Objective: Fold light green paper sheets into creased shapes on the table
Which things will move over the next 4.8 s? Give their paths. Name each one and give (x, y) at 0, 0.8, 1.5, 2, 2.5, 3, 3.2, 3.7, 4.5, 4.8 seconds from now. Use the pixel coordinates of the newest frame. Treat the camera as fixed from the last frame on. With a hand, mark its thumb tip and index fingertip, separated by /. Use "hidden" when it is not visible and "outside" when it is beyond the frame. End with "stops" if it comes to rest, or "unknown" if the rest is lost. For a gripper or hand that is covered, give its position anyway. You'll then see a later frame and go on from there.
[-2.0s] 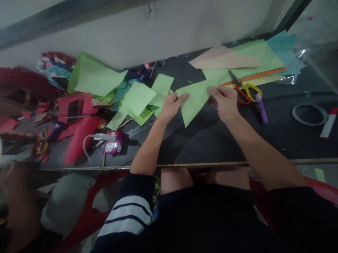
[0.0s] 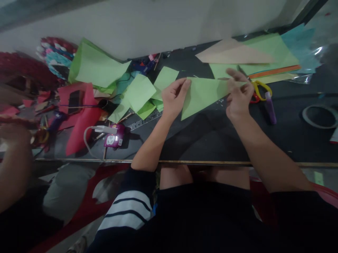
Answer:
light green paper triangle: (202, 93) (199, 107) (213, 90) (216, 93) (212, 91) (212, 92) (211, 91) (211, 91) (213, 91) (211, 92)
left hand: (192, 76)/(189, 85) (197, 83)/(192, 99) (188, 80)/(186, 82) (186, 79)/(181, 86) (188, 78)/(185, 87) (184, 79)/(182, 80) (183, 80)/(180, 81) (183, 80)/(181, 78) (182, 74)/(182, 84) (182, 75)/(180, 84)
right hand: (226, 80)/(223, 73) (200, 92)/(204, 95) (225, 75)/(227, 78) (225, 74)/(228, 78) (222, 75)/(225, 79) (221, 75)/(226, 79) stops

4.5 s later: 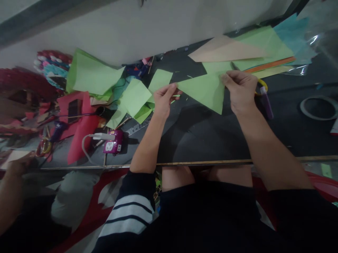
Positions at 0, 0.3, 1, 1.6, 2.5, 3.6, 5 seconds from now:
light green paper triangle: (207, 90) (205, 92) (198, 95) (208, 81) (237, 120) (217, 80) (213, 90)
left hand: (175, 75)/(176, 85) (174, 77)/(174, 86) (168, 76)/(170, 89) (221, 116)/(220, 118) (202, 100)/(199, 96) (195, 86)/(196, 88) (185, 82)/(183, 86)
right hand: (213, 73)/(220, 78) (212, 75)/(217, 77) (204, 82)/(211, 83) (222, 73)/(222, 77) (231, 101)/(241, 101) (219, 73)/(223, 80) (218, 72)/(224, 74)

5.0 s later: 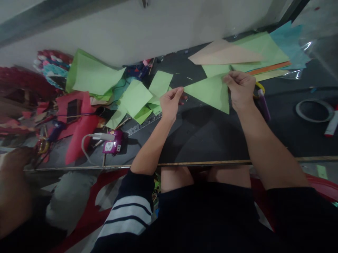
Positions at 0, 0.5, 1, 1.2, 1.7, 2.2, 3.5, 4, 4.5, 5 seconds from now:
light green paper triangle: (212, 92) (210, 95) (209, 95) (209, 94) (207, 96) (208, 97) (193, 91) (190, 94) (190, 99) (199, 86)
left hand: (185, 84)/(183, 88) (191, 92)/(186, 96) (197, 94)/(190, 101) (195, 94)/(191, 100) (196, 94)/(189, 102) (194, 94)/(190, 104) (187, 95)/(180, 101) (179, 83)/(175, 96) (186, 88)/(188, 98) (189, 85)/(188, 89)
right hand: (217, 75)/(223, 77) (213, 78)/(218, 81) (213, 78)/(217, 81) (214, 78)/(216, 81) (211, 79)/(215, 81) (210, 82)/(217, 84) (192, 99)/(189, 108) (192, 99)/(189, 107) (192, 103)/(189, 105) (210, 82)/(205, 84)

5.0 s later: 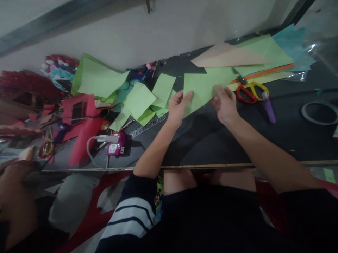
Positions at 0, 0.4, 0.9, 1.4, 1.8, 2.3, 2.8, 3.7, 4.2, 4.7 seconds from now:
light green paper triangle: (202, 88) (207, 86) (197, 74) (192, 73) (193, 76) (192, 86) (188, 87) (189, 89) (193, 99) (185, 107)
left hand: (193, 88)/(192, 91) (205, 102)/(200, 109) (198, 92)/(192, 105) (194, 89)/(198, 98) (198, 92)/(199, 101) (196, 91)/(198, 101) (187, 86)/(186, 96) (200, 112)/(203, 113) (201, 88)/(201, 91) unknown
right hand: (214, 85)/(208, 86) (212, 85)/(213, 93) (193, 100)/(198, 101) (188, 109)/(195, 112) (189, 111)/(195, 112) (190, 104)/(196, 111) (190, 114)/(195, 113) (201, 117)/(199, 119) (206, 91)/(204, 92) (209, 84)/(208, 85)

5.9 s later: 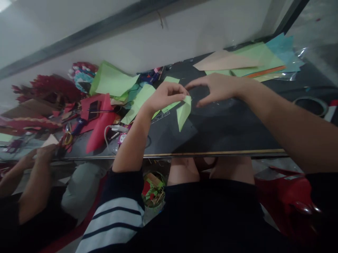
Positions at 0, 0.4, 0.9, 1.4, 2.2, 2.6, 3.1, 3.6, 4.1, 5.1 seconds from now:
light green paper triangle: (183, 112) (196, 90) (192, 85) (191, 88) (186, 87) (191, 89) (197, 106) (191, 105) (190, 104) (182, 96)
left hand: (187, 96)/(184, 100) (183, 77)/(185, 95) (185, 90)/(181, 97) (186, 88)/(183, 95) (182, 92)/(181, 94) (188, 93)/(184, 98) (195, 94)/(194, 95) (185, 90)/(186, 90) (183, 90)/(185, 89) (166, 83)/(168, 84)
right hand: (195, 107)/(187, 93) (197, 83)/(200, 86) (197, 92)/(201, 98) (194, 96)/(202, 97) (198, 100)/(203, 105) (202, 95)/(203, 97) (195, 96)/(197, 98) (194, 96)/(194, 98) (196, 100)/(197, 101) (199, 82)/(201, 94)

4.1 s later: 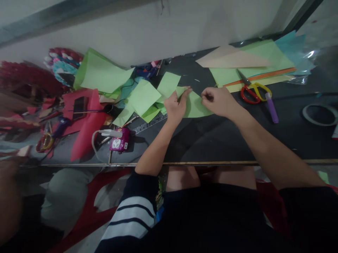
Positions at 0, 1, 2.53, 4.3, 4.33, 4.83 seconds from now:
light green paper triangle: (194, 106) (184, 96) (186, 108) (178, 89) (178, 89) (178, 86)
left hand: (186, 89)/(189, 89) (166, 80)/(169, 81) (186, 90)/(181, 92) unknown
right hand: (201, 102)/(201, 103) (205, 81)/(206, 94) (197, 118)/(201, 118) (199, 104)/(207, 108) (199, 103)/(208, 108) (204, 99)/(205, 102)

